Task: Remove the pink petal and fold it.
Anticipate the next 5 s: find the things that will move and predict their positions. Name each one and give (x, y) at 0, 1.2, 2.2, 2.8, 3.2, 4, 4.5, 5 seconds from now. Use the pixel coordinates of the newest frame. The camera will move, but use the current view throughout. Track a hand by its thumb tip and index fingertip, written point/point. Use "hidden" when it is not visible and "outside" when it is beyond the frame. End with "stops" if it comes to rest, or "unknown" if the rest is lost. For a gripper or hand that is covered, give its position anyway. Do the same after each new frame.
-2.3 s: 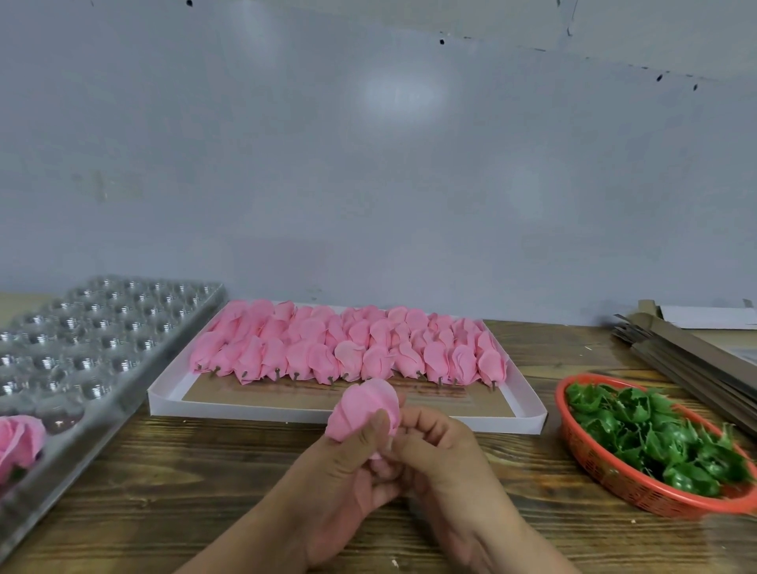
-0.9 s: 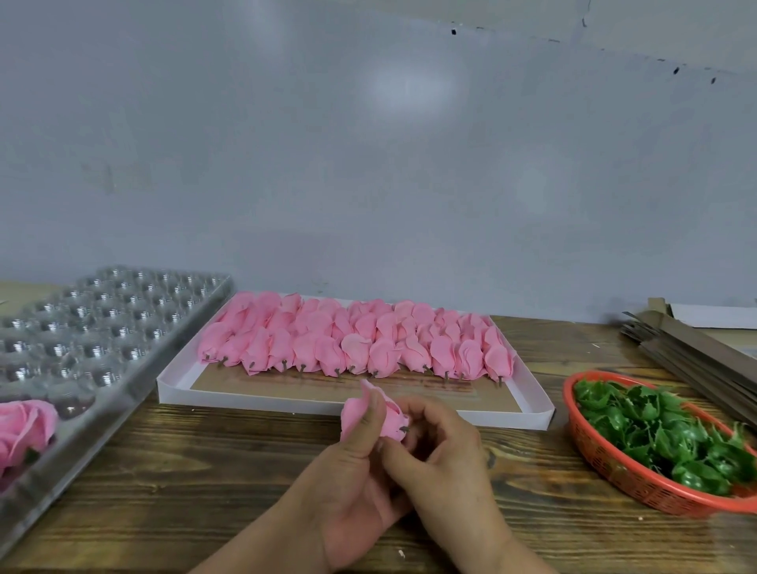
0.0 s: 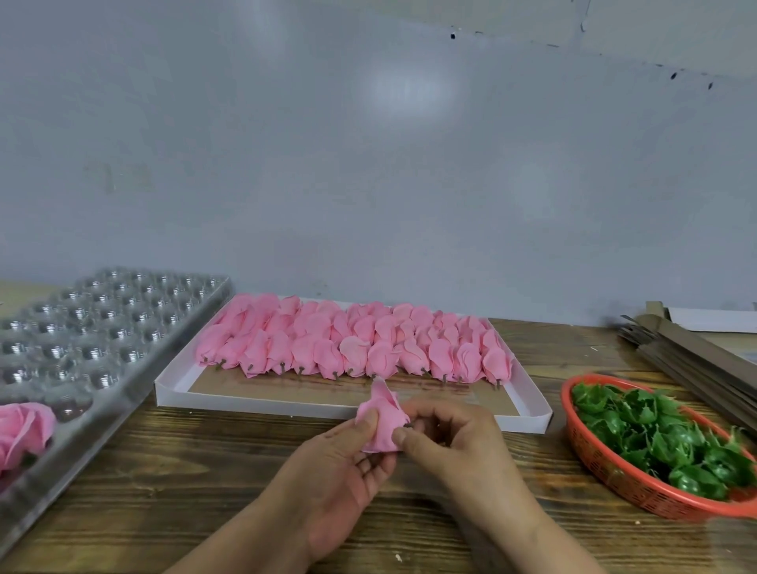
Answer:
pink artificial rose bud: (382, 419) (345, 432) (350, 417) (352, 417) (351, 412) (351, 414) (353, 427) (347, 427)
left hand: (380, 422)/(402, 412) (387, 405)/(406, 445) (388, 391)/(401, 411) (398, 401)/(416, 406) (405, 405)/(420, 429) (411, 415)/(428, 421) (399, 434)/(429, 428) (371, 398)/(379, 430)
right hand: (390, 439)/(379, 420) (365, 456)/(361, 416) (354, 451)/(369, 439) (348, 464)/(361, 452) (358, 453)/(384, 476) (353, 455)/(364, 473) (362, 459)/(358, 465) (557, 389)/(570, 400)

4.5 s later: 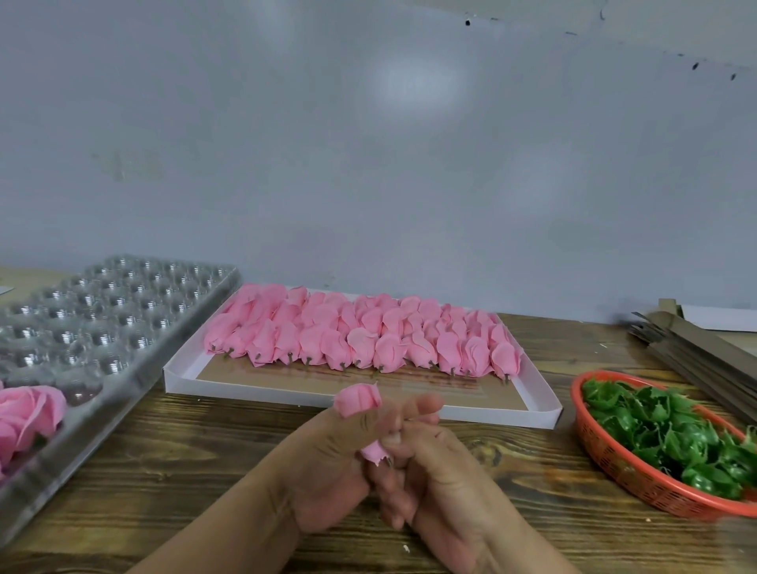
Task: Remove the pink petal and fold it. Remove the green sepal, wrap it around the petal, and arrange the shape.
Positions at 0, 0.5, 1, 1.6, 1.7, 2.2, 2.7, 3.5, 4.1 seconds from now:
pink artificial rose bud: (363, 417) (356, 417) (354, 421) (355, 426) (355, 427) (354, 425) (353, 424) (363, 415) (393, 383)
green plastic sepal: hidden hidden hidden hidden hidden (670, 397) (669, 395) (560, 356) (405, 425)
left hand: (412, 424)/(439, 420) (381, 388)/(389, 421) (379, 388)/(385, 421) (381, 392)/(388, 428) (381, 394)/(388, 428) (381, 395)/(386, 427) (379, 393)/(386, 427) (384, 377)/(393, 415) (382, 332)/(422, 377)
right hand: (373, 449)/(368, 455) (568, 384)/(582, 395) (649, 448)/(660, 449) (663, 435)/(652, 430) (671, 416)/(662, 410) (654, 404)/(662, 372) (674, 406)/(653, 369) (555, 377)/(552, 334) (409, 449)/(385, 414)

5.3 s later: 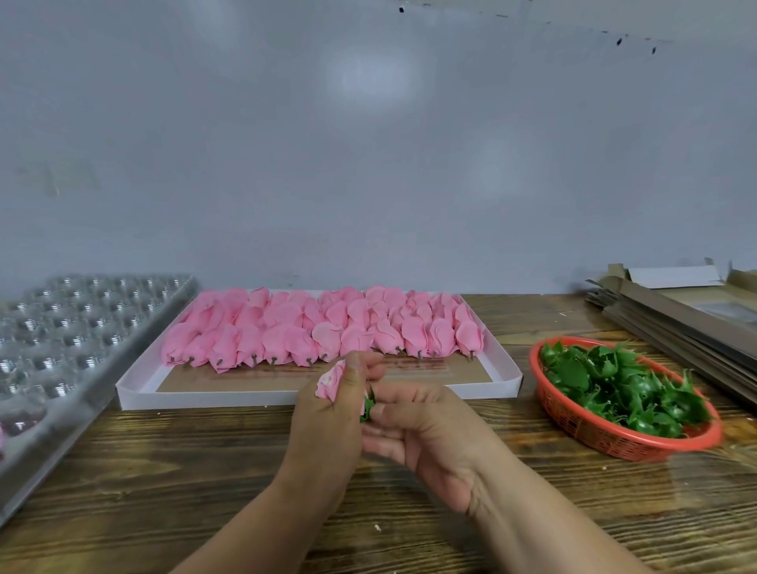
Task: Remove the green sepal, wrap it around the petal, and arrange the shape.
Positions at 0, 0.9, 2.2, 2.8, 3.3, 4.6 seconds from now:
pink artificial rose bud: (335, 382) (365, 380) (368, 391) (363, 383) (362, 382) (354, 385)
green plastic sepal: (368, 406) (388, 400) (386, 392) (388, 377) (386, 376) (374, 371)
left hand: (352, 347)/(384, 357) (377, 367)/(393, 383) (370, 375)/(387, 379) (361, 365)/(377, 366) (358, 363)/(369, 361) (362, 367)/(383, 363)
right hand: (362, 418)/(340, 399) (373, 408)/(363, 401) (381, 400)/(377, 387) (381, 393)/(384, 360) (382, 398)/(380, 362) (376, 396)/(383, 365)

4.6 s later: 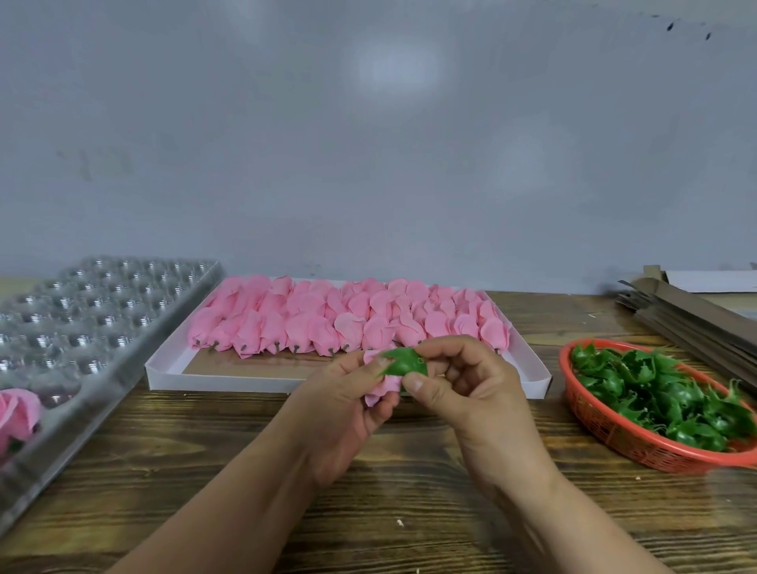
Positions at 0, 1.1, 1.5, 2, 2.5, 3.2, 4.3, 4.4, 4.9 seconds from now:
pink artificial rose bud: (380, 378) (393, 371) (392, 372) (396, 378) (403, 382) (400, 386) (380, 376) (385, 375) (376, 383)
green plastic sepal: (403, 363) (449, 376) (450, 382) (443, 404) (437, 400) (426, 392) (400, 383) (406, 380) (397, 386)
left hand: (390, 359)/(409, 356) (385, 356)/(398, 359) (382, 354)/(390, 354) (387, 360)/(387, 365) (400, 367)/(403, 374) (403, 366)/(404, 365) (385, 357)/(383, 377) (388, 357)/(386, 374) (379, 371)/(387, 378)
right hand: (405, 390)/(413, 358) (423, 365)/(423, 368) (428, 370)/(422, 380) (417, 380)/(408, 379) (438, 344)/(396, 375) (413, 365)/(377, 365) (398, 399)/(398, 386) (402, 396)/(402, 380) (392, 403)/(384, 372)

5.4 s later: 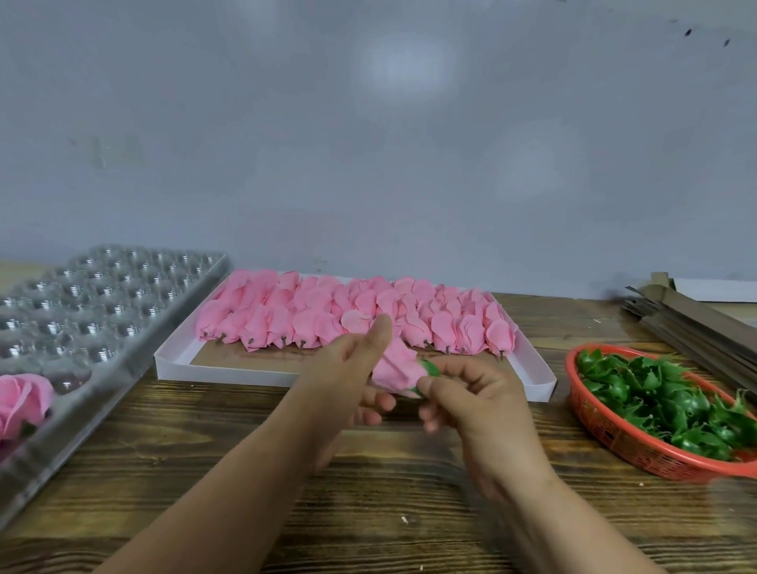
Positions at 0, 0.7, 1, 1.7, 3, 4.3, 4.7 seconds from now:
pink artificial rose bud: (396, 365) (371, 354) (374, 364) (375, 367) (381, 368) (392, 376) (372, 363)
green plastic sepal: (429, 370) (413, 385) (406, 392) (405, 401) hidden hidden hidden
left hand: (396, 324)/(399, 351) (413, 347)/(435, 365) (416, 350)/(444, 358) (431, 363)/(437, 367) (447, 397)/(454, 388) (422, 400)/(422, 407) (408, 354)/(413, 378)
right hand: (414, 384)/(412, 369) (379, 399)/(383, 389) (381, 407)/(381, 373) (372, 415)/(368, 380) (376, 414)/(364, 409) (397, 396)/(400, 408) (422, 405)/(417, 401)

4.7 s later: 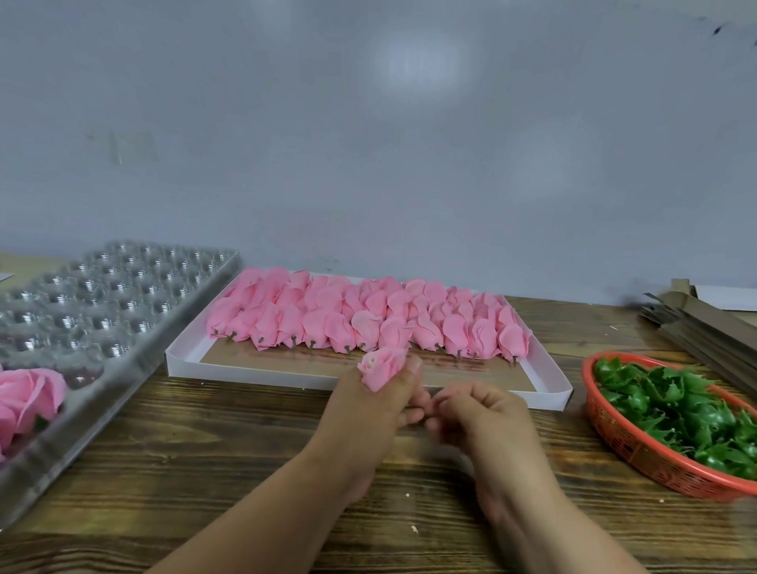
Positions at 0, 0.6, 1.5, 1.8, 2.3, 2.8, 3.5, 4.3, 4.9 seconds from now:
pink artificial rose bud: (383, 367) (382, 368) (396, 379) (397, 384) (375, 375) (405, 392) (415, 394) (437, 435) (417, 405)
left hand: (420, 358)/(425, 383) (418, 351)/(437, 355) (447, 436)/(459, 393) (450, 430)/(469, 405) (411, 385)/(404, 404) (438, 405)/(451, 399) (437, 406)/(452, 426) (469, 466)/(461, 460) (452, 427)/(461, 412)
right hand: (433, 411)/(429, 407) (396, 420)/(381, 382) (395, 432)/(373, 375) (400, 441)/(368, 382) (427, 411)/(425, 402) (391, 425)/(387, 386) (404, 404)/(387, 401) (430, 391)/(418, 404) (426, 393)/(423, 409)

